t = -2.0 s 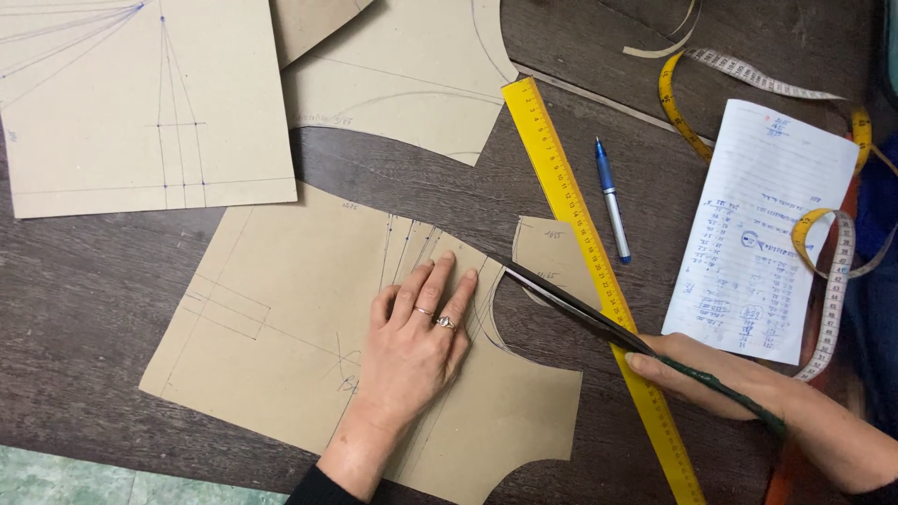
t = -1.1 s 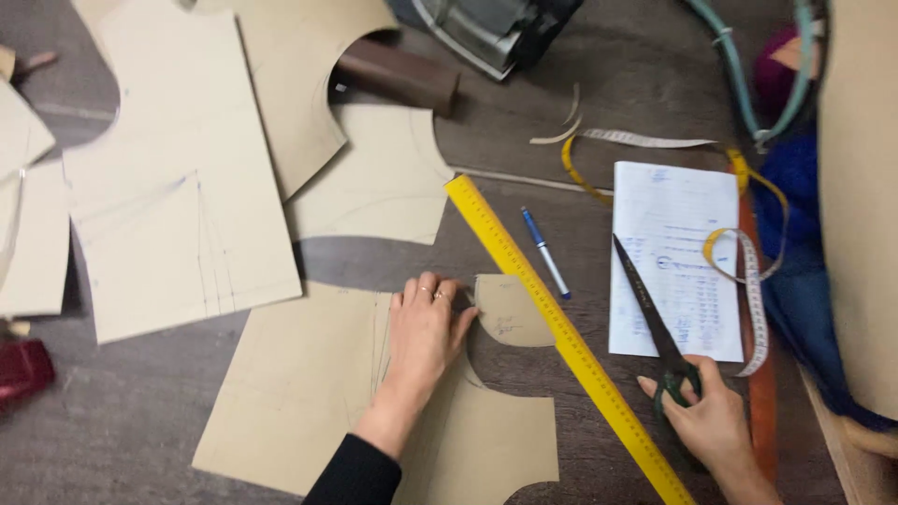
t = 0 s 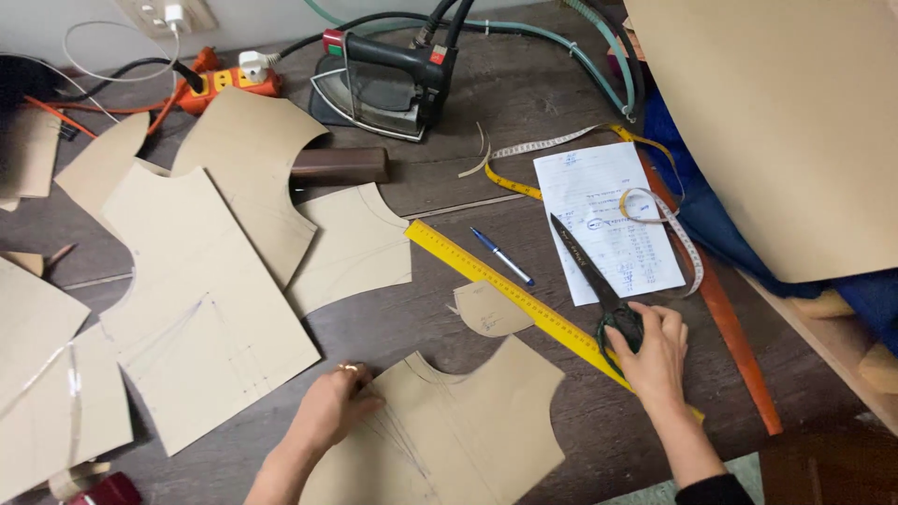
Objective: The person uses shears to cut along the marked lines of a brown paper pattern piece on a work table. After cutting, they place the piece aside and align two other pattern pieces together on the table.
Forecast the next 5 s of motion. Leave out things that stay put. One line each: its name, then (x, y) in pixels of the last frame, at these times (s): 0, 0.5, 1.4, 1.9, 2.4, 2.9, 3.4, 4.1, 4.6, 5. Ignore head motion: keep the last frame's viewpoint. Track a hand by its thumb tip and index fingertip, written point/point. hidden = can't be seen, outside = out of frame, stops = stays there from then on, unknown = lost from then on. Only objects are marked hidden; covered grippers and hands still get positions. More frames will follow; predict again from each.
brown front bodice pattern with dart lines: (435, 442) (401, 432) (338, 416) (346, 415) (339, 423) stops
right hand: (612, 334)/(630, 307) (473, 375)/(467, 355) (494, 326)/(493, 313) (462, 313)/(466, 309) (531, 265)/(525, 256) (511, 311)/(511, 313) (494, 347)/(502, 365) stops

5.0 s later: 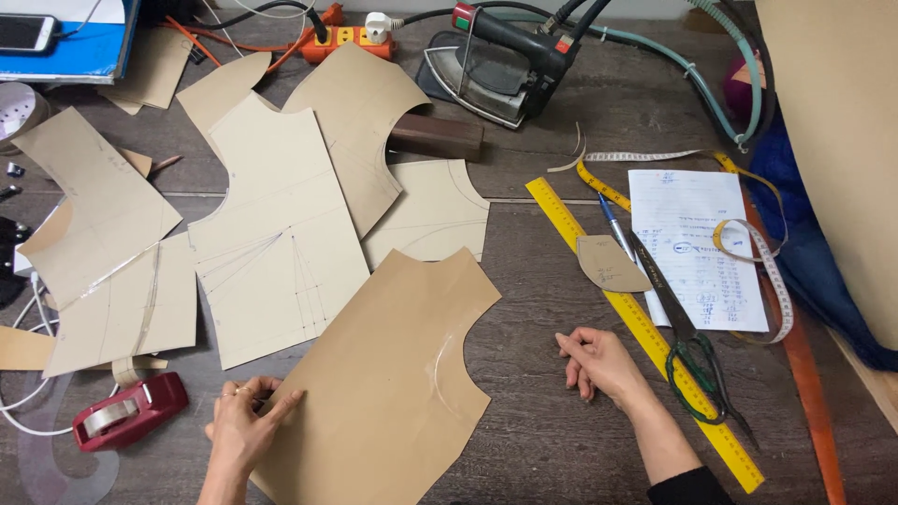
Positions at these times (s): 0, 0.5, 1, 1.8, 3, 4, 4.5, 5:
brown front bodice pattern with dart lines: (379, 379) (379, 379) (378, 377) (380, 377) (449, 368) (464, 364) (484, 368) (533, 397)
brown back bodice pattern: (354, 126) (354, 126) (354, 126) (354, 126) (354, 126) (322, 84) (398, 176) (379, 283)
right hand: (557, 336)/(565, 359) (557, 337)/(565, 358) (557, 337)/(564, 358) (557, 337)/(565, 358) (571, 344)/(572, 346) (590, 346)/(582, 339) (606, 352)/(602, 346) (664, 372)/(663, 364)

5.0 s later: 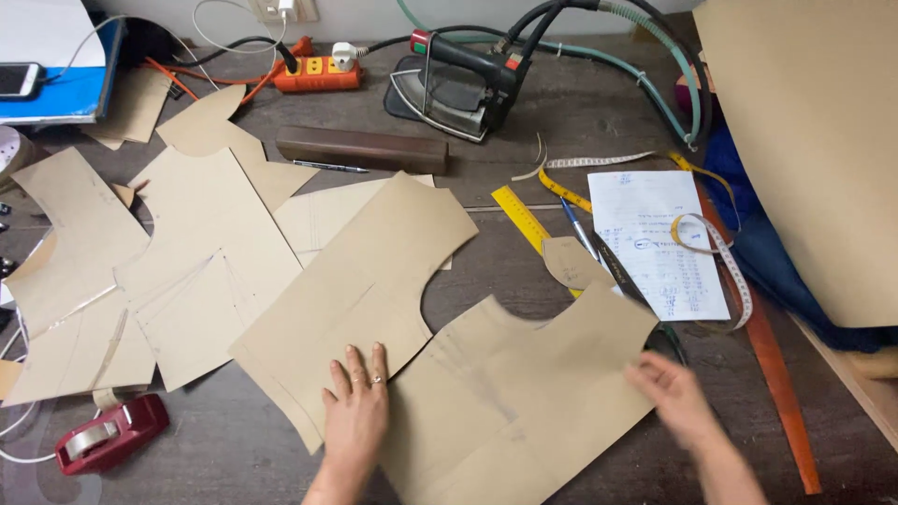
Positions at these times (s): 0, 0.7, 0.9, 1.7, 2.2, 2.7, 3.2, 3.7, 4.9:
brown front bodice pattern with dart lines: (512, 407) (515, 400) (497, 400) (502, 410) (562, 394) (555, 397) (555, 396) (553, 396) (523, 386)
brown back bodice pattern: (351, 302) (346, 376) (338, 377) (340, 380) (355, 402) (357, 401) (357, 402) (356, 399) (357, 391)
cream bodice pattern with curved lines: (323, 217) (323, 217) (323, 217) (323, 217) (323, 217) (323, 217) (323, 217) (323, 217) (355, 230)
left hand: (375, 390)/(377, 348) (394, 452)/(385, 418) (377, 452)/(377, 428) (432, 447)/(414, 401) (448, 459)/(421, 412) (458, 416)/(450, 379) stops
right hand: (630, 371)/(630, 364) (558, 281)/(553, 272) (567, 328)/(560, 317) (551, 397)/(573, 374) (612, 374)/(612, 361) (607, 381)/(610, 373) (606, 379)/(618, 361) (604, 376)/(617, 371) (427, 220)/(433, 216)

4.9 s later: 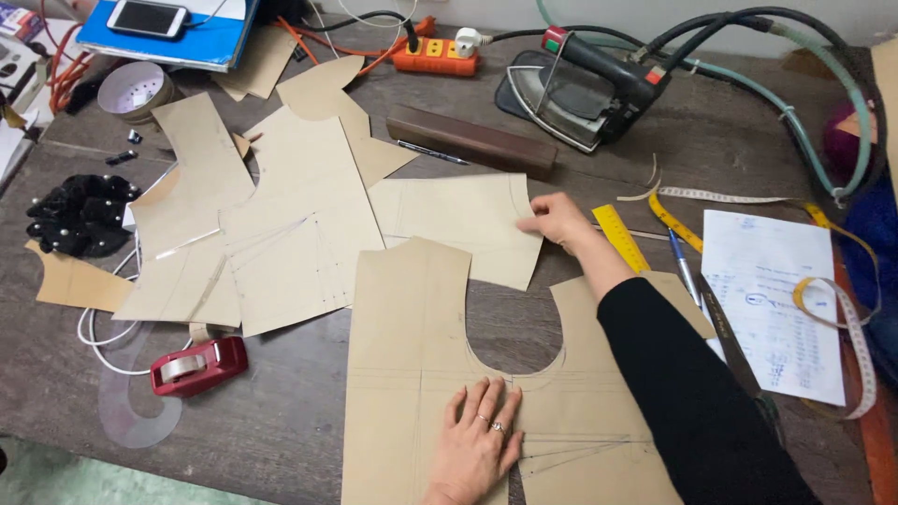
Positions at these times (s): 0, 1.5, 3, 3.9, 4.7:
brown front bodice pattern with dart lines: (596, 421) (623, 426) (624, 444) stops
cream bodice pattern with curved lines: (456, 222) (442, 143) stops
right hand: (517, 223)/(524, 220) (537, 421)/(530, 398) (533, 417)/(521, 393) stops

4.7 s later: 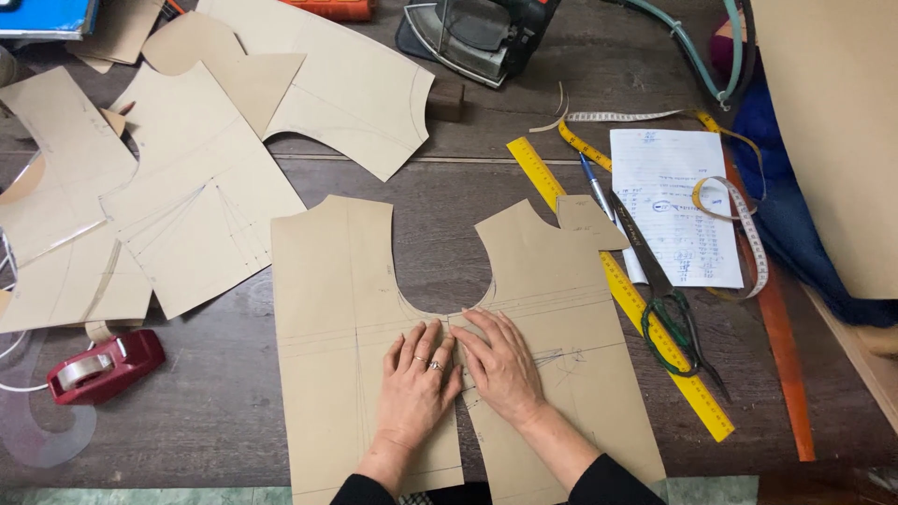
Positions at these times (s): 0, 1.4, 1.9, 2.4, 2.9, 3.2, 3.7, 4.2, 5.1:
large shears with dark green handles: (658, 283) (684, 243) (687, 259) stops
yellow ruler: (617, 283) (651, 241) (639, 244) stops
blue and silver pen: (598, 192) (635, 165) stops
small curved brown paper offcut: (589, 222) (589, 222) (587, 214) (658, 149) (650, 147) stops
white notebook with handwriting: (675, 208) (699, 187) stops
yellow and white measuring tape: (721, 191) (738, 179) stops
right hand: (470, 350)/(453, 329) (650, 260)/(666, 257) (591, 228)/(616, 207) (661, 170)/(693, 151) (463, 351)/(453, 327) (462, 349)/(452, 330) (458, 350)/(449, 332) (461, 348)/(451, 330) (617, 294)/(625, 290)

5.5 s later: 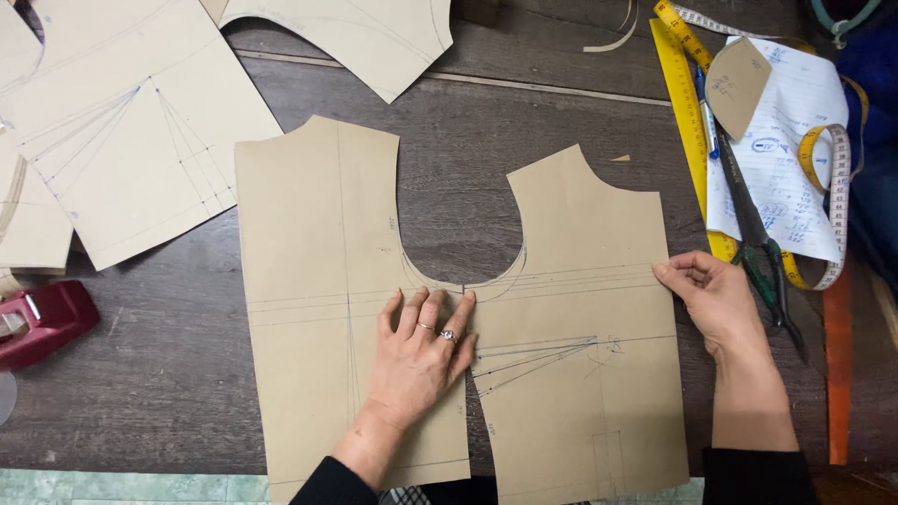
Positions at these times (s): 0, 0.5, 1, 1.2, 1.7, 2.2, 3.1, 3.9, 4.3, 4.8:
left hand: (474, 333)/(470, 294) (472, 332)/(469, 293) (462, 326)/(469, 294) (445, 327)/(468, 296) (471, 331)/(469, 298) stops

